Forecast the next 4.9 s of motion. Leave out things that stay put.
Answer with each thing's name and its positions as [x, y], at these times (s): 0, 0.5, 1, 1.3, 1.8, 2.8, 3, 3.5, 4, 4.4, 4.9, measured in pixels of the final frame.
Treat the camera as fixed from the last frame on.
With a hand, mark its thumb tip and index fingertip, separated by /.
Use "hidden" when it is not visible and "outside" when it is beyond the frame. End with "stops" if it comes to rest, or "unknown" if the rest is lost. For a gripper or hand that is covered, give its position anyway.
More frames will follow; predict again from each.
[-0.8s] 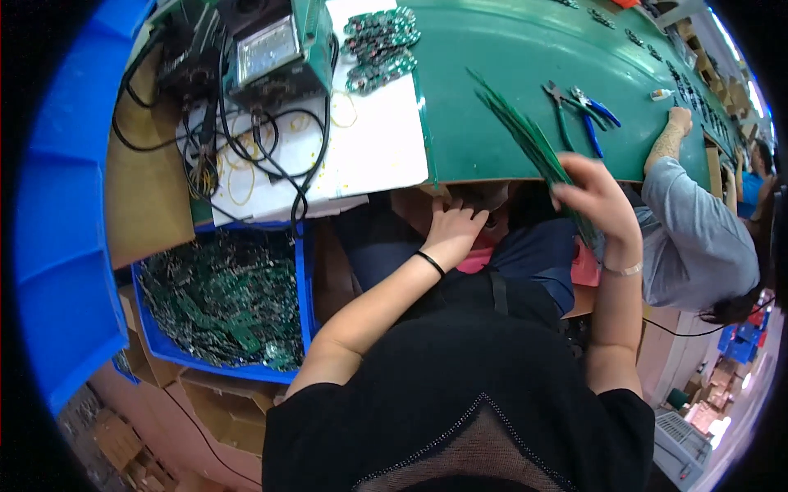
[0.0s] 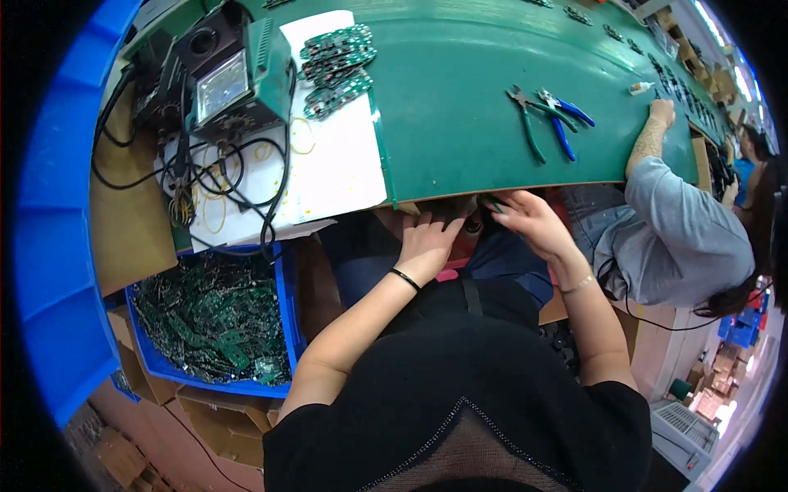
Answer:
rubber-banded stack of green circuit boards: hidden hidden hidden [378, 447] [378, 447] [378, 432] [377, 434] [376, 433] [374, 431] [372, 438] [337, 456]
left hand: [452, 238]/[460, 218] [459, 232]/[464, 216] [395, 248]/[393, 239] [374, 278]/[371, 273] [354, 425]/[352, 424] [369, 421]/[368, 447] [366, 423]/[367, 447] [368, 421]/[368, 444] [367, 420]/[366, 443] [369, 425]/[363, 449] [345, 439]/[329, 466]
right hand: [499, 215]/[490, 192] [558, 151]/[563, 129] [505, 123]/[485, 96] [469, 103]/[451, 78] [371, 253]/[349, 254] [366, 329]/[354, 330] [374, 328]/[362, 329] [380, 343]/[369, 344] [388, 337]/[375, 340] stops

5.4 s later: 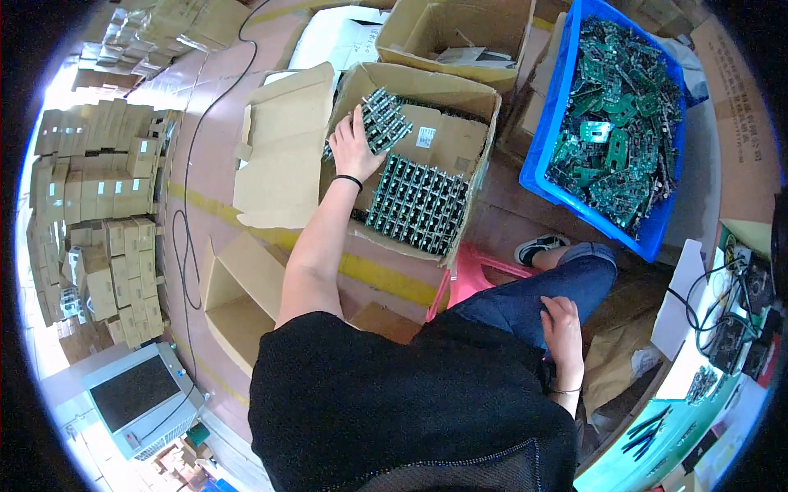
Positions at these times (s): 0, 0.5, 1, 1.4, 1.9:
rubber-banded stack of green circuit boards: [374, 127] [415, 120] [667, 410] [618, 491] outside
left hand: [383, 151]/[361, 106] [390, 107]/[379, 76] [665, 326]/[667, 310] [635, 488]/[639, 474] [625, 491]/[630, 466]
right hand: [546, 314]/[546, 299] [549, 279]/[560, 250] [606, 409]/[652, 384] outside outside

